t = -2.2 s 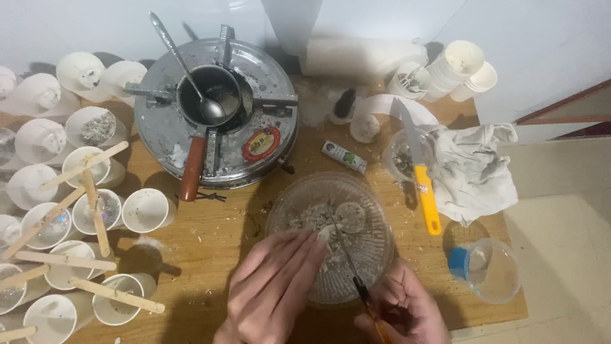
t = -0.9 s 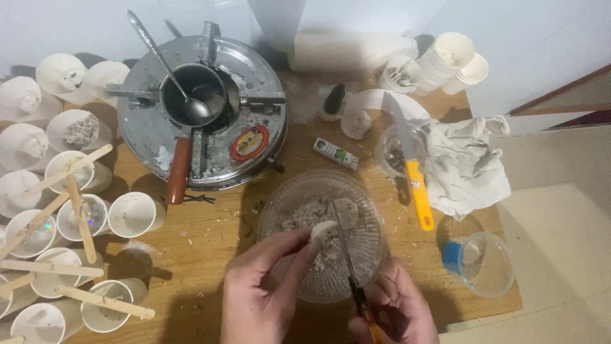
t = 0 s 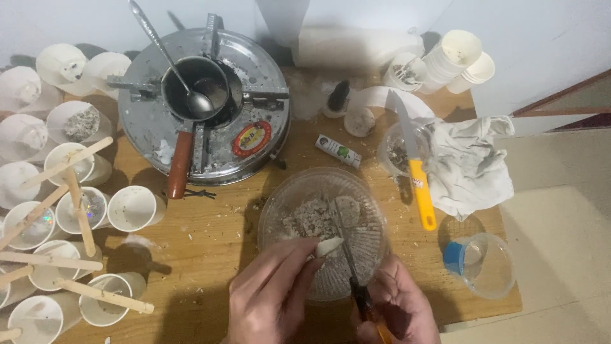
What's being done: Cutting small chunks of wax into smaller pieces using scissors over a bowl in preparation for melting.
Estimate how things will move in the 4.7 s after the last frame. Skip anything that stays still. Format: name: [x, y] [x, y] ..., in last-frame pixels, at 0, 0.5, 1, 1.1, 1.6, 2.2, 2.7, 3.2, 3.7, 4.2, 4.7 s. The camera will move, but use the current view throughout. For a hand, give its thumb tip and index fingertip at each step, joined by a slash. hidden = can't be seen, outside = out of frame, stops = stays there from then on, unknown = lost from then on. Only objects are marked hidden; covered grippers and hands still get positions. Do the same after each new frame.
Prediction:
right hand: [350, 325]/[388, 304] [374, 283]/[394, 296] [364, 319]/[356, 251] [363, 314]/[350, 264] [351, 315]/[388, 303] [360, 316]/[388, 303] [355, 312]/[390, 307] [363, 303]/[397, 294] [366, 287]/[368, 232] [373, 278]/[382, 286] [375, 277]/[392, 296]

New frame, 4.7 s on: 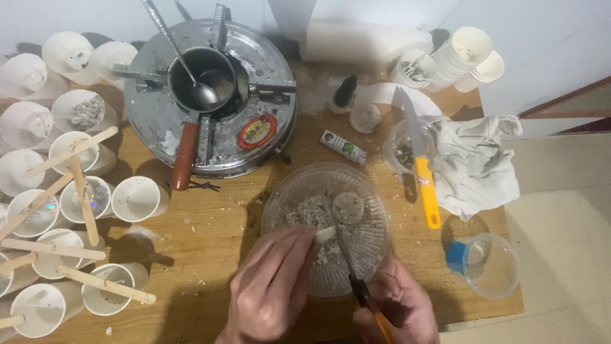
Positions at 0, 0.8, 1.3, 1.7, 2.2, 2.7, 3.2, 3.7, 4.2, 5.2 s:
left hand: [320, 246]/[313, 236] [320, 253]/[315, 244] [321, 252]/[316, 240] [315, 247]/[309, 236] [317, 248]/[312, 237] [308, 245]/[305, 233] [313, 245]/[311, 233] [304, 245]/[307, 228] [321, 242]/[318, 231] [314, 243]/[313, 230]
right hand: [377, 274]/[394, 294] [346, 311]/[372, 300] [352, 318]/[390, 294] [364, 281]/[361, 236] [350, 325]/[386, 296] [368, 279]/[382, 280] [345, 312]/[359, 285] [327, 306]/[353, 290] [343, 312]/[356, 240] [338, 316]/[360, 242]

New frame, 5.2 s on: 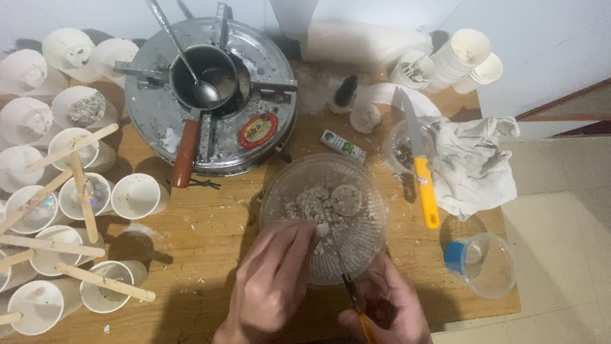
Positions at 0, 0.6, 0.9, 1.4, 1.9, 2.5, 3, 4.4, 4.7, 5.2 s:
small white wax chunk: [322, 229] [319, 225] [320, 227] [319, 227] [319, 224] [317, 222] [323, 221] stops
right hand: [337, 314]/[359, 241] [336, 314]/[356, 244] [332, 312]/[351, 247] [323, 303]/[353, 283] [332, 311]/[367, 309] [334, 309]/[361, 301] [329, 302]/[361, 297] [325, 299]/[367, 303] [340, 311]/[361, 294] [330, 305]/[367, 298]

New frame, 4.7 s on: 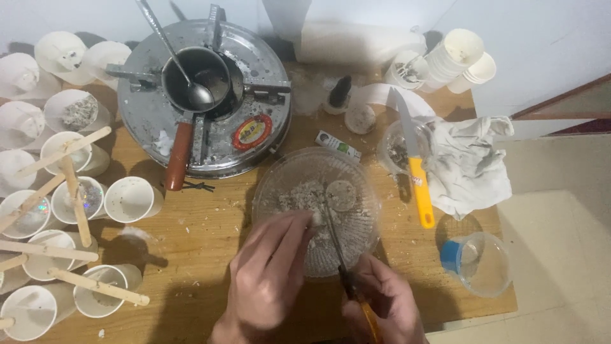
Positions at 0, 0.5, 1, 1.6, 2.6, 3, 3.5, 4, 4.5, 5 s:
orange-handled scissors: [345, 276] [344, 279] [346, 274] [364, 270] [364, 294] [356, 290] [354, 286] [363, 285] [368, 282] [361, 284]
small white wax chunk: [316, 219] [315, 220] [316, 217] [304, 205] [318, 213] [310, 212] [311, 213] [321, 213] [336, 203] [327, 207]
left hand: [309, 230]/[308, 219] [301, 239]/[310, 220] [310, 233]/[307, 216] [296, 210]/[315, 206] [263, 166]/[336, 156] [260, 172]/[332, 159] [271, 171]/[333, 161] [298, 178]/[334, 160] [336, 221]/[327, 205] [330, 226]/[326, 206]
right hand: [336, 312]/[357, 294] [326, 306]/[362, 298] [344, 299]/[354, 293] [352, 311]/[394, 292] [362, 314]/[395, 306] [349, 319]/[357, 272] [344, 314]/[382, 307] [358, 311]/[402, 304] [354, 312]/[405, 308] [351, 315]/[394, 313]

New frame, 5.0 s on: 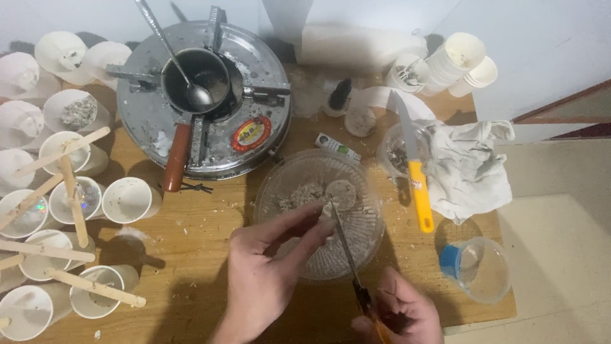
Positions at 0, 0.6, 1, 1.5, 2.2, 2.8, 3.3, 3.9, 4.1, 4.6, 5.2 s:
orange-handled scissors: [360, 289] [363, 276] [353, 286] [356, 287] [352, 284] [339, 283] [338, 282] [336, 279] [345, 281] [337, 281] [334, 281]
left hand: [329, 230]/[326, 209] [322, 226]/[314, 210] [322, 225]/[308, 213] [307, 224]/[311, 206] [326, 221]/[329, 230] [320, 215]/[320, 223] [326, 222]/[326, 232] [321, 220]/[321, 226] [318, 216]/[319, 232] [322, 223]/[325, 227] [317, 219]/[319, 228]
right hand: [349, 320]/[393, 318] [334, 309]/[389, 300] [330, 318]/[371, 308] [345, 316]/[393, 311] [340, 317]/[378, 309] [319, 310]/[369, 316] [314, 310]/[351, 318] [317, 309]/[370, 325] [349, 310]/[340, 302] [321, 314]/[369, 322] [317, 315]/[354, 326]

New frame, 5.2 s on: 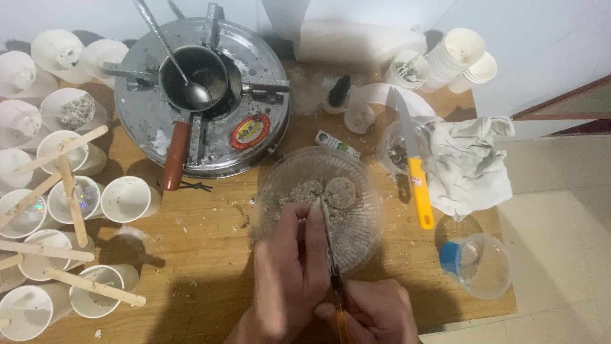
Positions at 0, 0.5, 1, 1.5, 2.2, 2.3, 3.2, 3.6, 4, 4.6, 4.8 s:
orange-handled scissors: [335, 278] [353, 276] [350, 275] [343, 276] [353, 283] [352, 286] [352, 283] [352, 290] stops
small white wax chunk: [316, 204] [317, 204] [328, 218] [316, 207] [322, 215] [321, 215] [316, 212] [322, 220] stops
left hand: [318, 217]/[320, 226] [315, 216]/[319, 229] [331, 223]/[326, 251] [318, 215]/[319, 237] [319, 230]/[309, 239] [320, 233]/[307, 238] [311, 221]/[298, 228] [318, 233]/[304, 234] [309, 225]/[307, 234] [311, 225]/[303, 238] [316, 227]/[304, 236]
right hand: [318, 312]/[355, 323] [344, 302]/[349, 324] [341, 310]/[371, 324] [325, 311]/[381, 315] [351, 318]/[364, 333] [352, 319]/[357, 333] [344, 310]/[367, 325] [350, 328]/[357, 327] [341, 313]/[389, 319] [354, 323]/[354, 330] [351, 325]/[366, 331]

